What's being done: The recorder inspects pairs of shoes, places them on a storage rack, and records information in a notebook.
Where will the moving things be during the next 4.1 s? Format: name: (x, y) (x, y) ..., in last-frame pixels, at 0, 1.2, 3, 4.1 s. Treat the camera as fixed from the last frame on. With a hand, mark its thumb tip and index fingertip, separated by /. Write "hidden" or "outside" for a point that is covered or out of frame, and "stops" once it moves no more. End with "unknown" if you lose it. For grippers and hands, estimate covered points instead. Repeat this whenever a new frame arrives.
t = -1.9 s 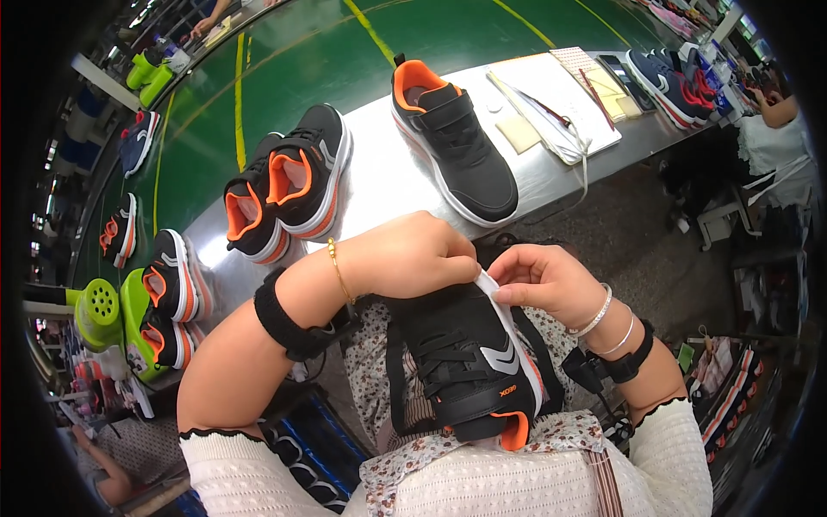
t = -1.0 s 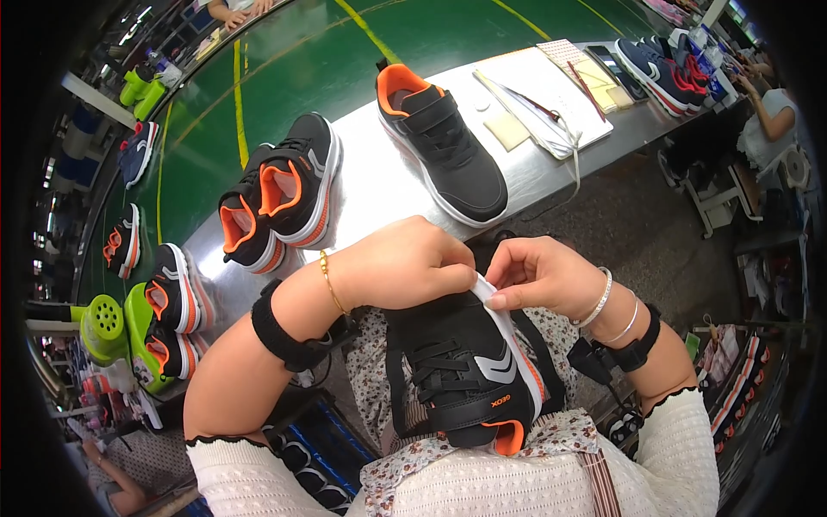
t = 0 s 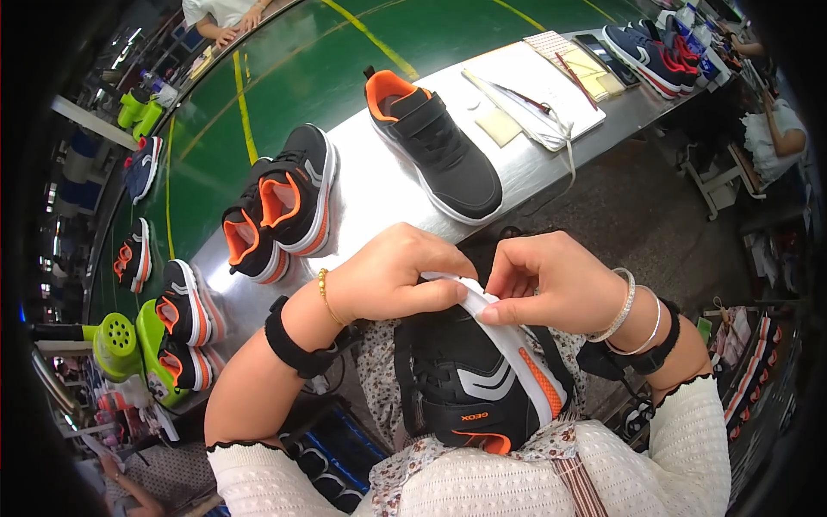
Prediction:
black sneaker with orange lining: (476, 366) (495, 336) (504, 324) (500, 325)
left hand: (457, 292)/(466, 282) (502, 305)/(450, 224) (513, 291)/(483, 215) (504, 291)/(471, 217)
right hand: (486, 318)/(501, 299) (530, 294)/(526, 276) (542, 284)/(536, 265) (541, 293)/(535, 266)

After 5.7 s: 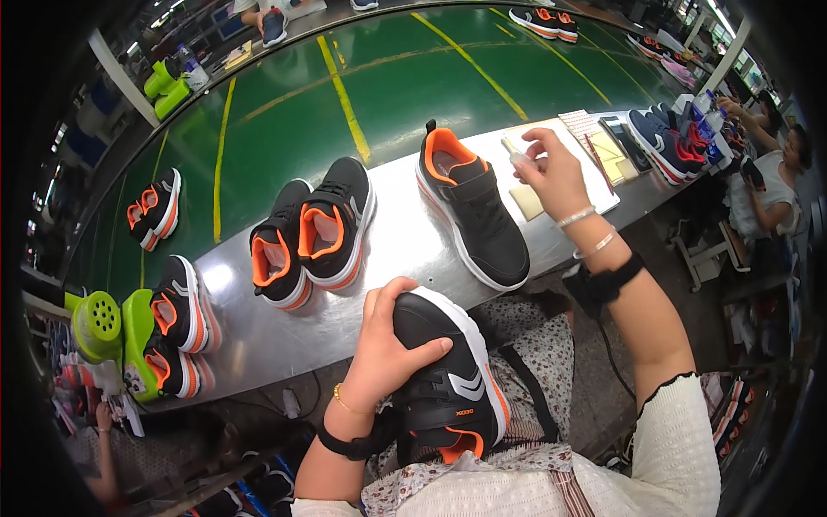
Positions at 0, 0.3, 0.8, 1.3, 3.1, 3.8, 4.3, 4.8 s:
black sneaker with orange lining: (448, 372) (458, 375) (462, 386) (465, 386) hidden (474, 382) (473, 378) (495, 379)
small white oval eraser: (519, 160) (510, 336) (487, 345) hidden (494, 342) (514, 259) (547, 219) (547, 219)
left hand: (445, 347)/(412, 285) (454, 346)/(423, 286) (456, 353)/(428, 295) (458, 355)/(430, 299) unknown
right hand: (522, 163)/(526, 151) (507, 343)/(512, 336) (489, 353)/(501, 356) unknown

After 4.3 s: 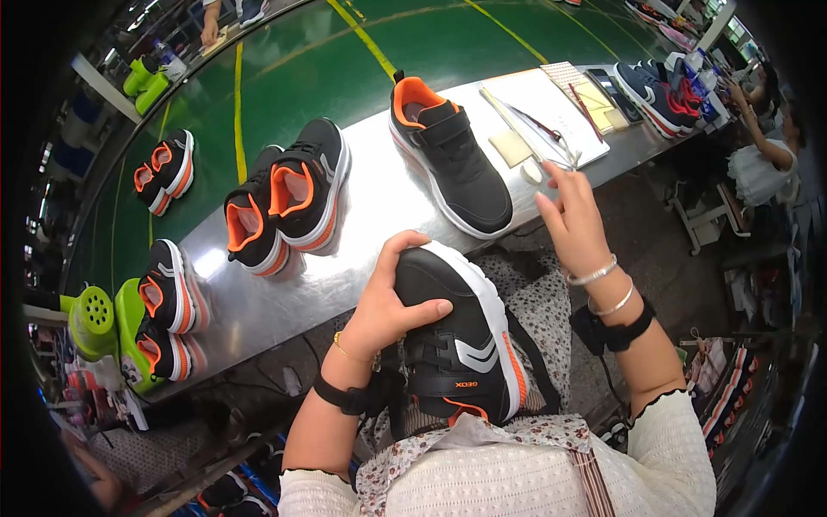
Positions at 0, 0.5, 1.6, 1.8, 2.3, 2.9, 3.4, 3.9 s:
black sneaker with orange lining: (457, 336) (480, 336) (509, 321) (508, 321) (513, 314) (512, 313) (520, 315) (526, 316)
left hand: (448, 307)/(424, 242) (463, 277)/(455, 232) (494, 380)/(468, 278) (500, 388)/(473, 286) (506, 380)/(478, 279) (502, 377)/(477, 280) (525, 386)/(494, 282) (518, 383)/(495, 288)
right hand: (539, 203)/(544, 172) (519, 307)/(504, 282) (558, 299)/(548, 275) (560, 300)/(547, 280) (566, 301)/(552, 275) (562, 301)/(551, 280) (562, 305)/(564, 282) (574, 306)/(567, 282)

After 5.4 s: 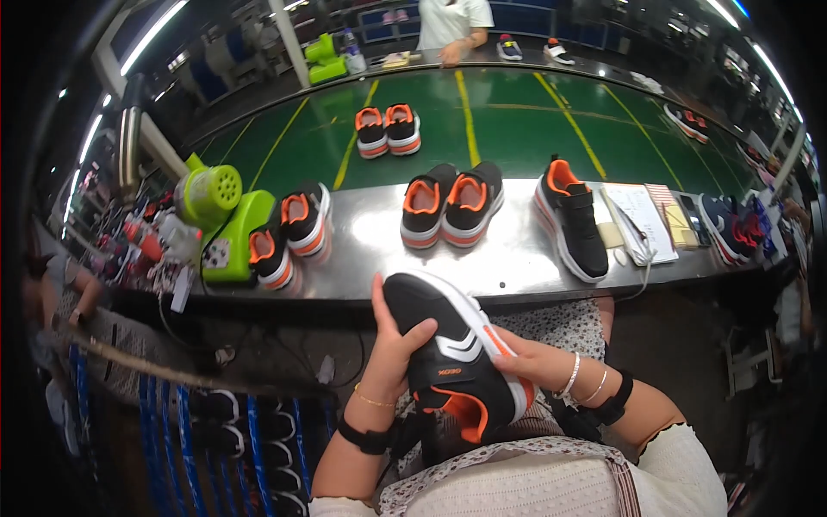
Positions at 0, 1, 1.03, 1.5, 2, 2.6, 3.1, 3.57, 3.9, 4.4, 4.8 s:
black sneaker with orange lining: (452, 355) (409, 332) (389, 344) (191, 419) hidden hidden (105, 472) hidden hidden hidden hidden
black sneaker with orange lining: (572, 222) (572, 222) (572, 222) (572, 222) (572, 222) (572, 222) (572, 222) (572, 222) (572, 222) (574, 211) (488, 180)
left hand: (433, 324)/(383, 281) (366, 301)/(314, 289) (342, 307)/(293, 300) (123, 422)/(114, 431) unknown
right hand: (489, 360)/(471, 330) (472, 319)/(451, 333) (471, 319)/(455, 336) (463, 315)/(438, 316) (440, 317)/(421, 316) (428, 324)/(417, 314) (424, 308)/(410, 291) (564, 160)/(563, 137) (627, 225)/(640, 198) (596, 252)/(589, 252) (568, 246)/(532, 226)

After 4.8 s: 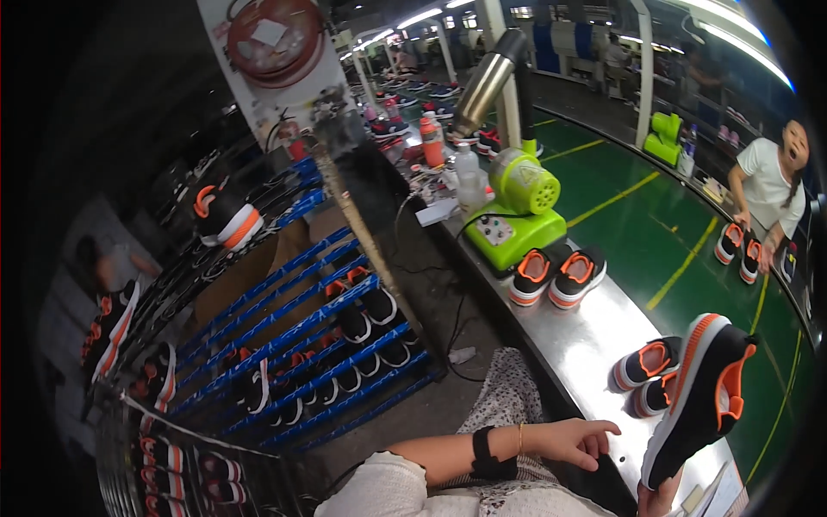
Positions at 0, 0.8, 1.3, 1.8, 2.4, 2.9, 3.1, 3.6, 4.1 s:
black sneaker with orange lining: (698, 394) (310, 208) (280, 177) (280, 175) (287, 174) hidden hidden hidden hidden
black sneaker with orange lining: (645, 363) (645, 363) (645, 363) (645, 363) (645, 363) (645, 363) (645, 363) (655, 353) (652, 416)
black sneaker with orange lining: (654, 394) (654, 394) (654, 394) (654, 394) (654, 394) (654, 394) (654, 394) (654, 394) (663, 444)
left hand: (594, 473)/(624, 433) (309, 254)/(319, 224) (280, 210)/(265, 214) (257, 201)/(282, 199) (452, 307)/(455, 304) (594, 397)/(596, 391) (601, 324)/(599, 314) (655, 331)/(658, 337) (635, 403)/(640, 400)
right hand: (673, 486)/(679, 447) (567, 456)/(581, 409) (562, 452)/(569, 412) (566, 453)/(570, 419) (569, 478)/(575, 448) outside/(591, 513) outside outside/(608, 510) (660, 461)/(674, 455)

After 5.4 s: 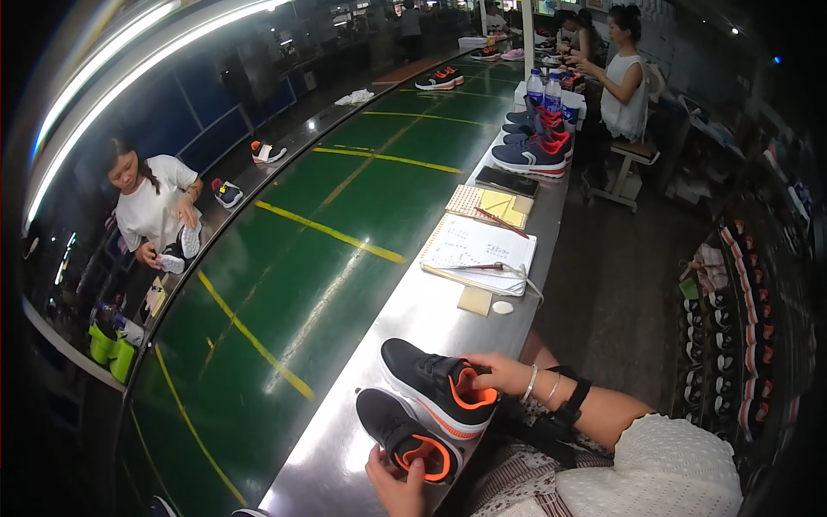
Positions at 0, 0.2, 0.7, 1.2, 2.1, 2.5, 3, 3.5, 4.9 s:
black sneaker with orange lining: (404, 437) (405, 438) (405, 438) (413, 441) (418, 443) (407, 443) (390, 439) (367, 447) (326, 498)
black sneaker with orange lining: (437, 386) (438, 386) (431, 381) (425, 383) (425, 380) (445, 364) (441, 378) (418, 385) (370, 430)
left hand: (416, 459)/(381, 448) (415, 460)/(379, 448) (399, 454)/(383, 444) (395, 455)/(386, 444) (391, 450)/(379, 438) (390, 457)/(380, 439) (392, 459)/(388, 436) (381, 469)/(376, 446) outside/(332, 498)
right hand: (471, 385)/(452, 364) (471, 385)/(451, 365) (462, 381)/(449, 372) (457, 382)/(440, 367) (451, 374)/(438, 366) (467, 360)/(447, 359) (469, 390)/(448, 381) (448, 407)/(422, 392) (406, 396)/(391, 387)

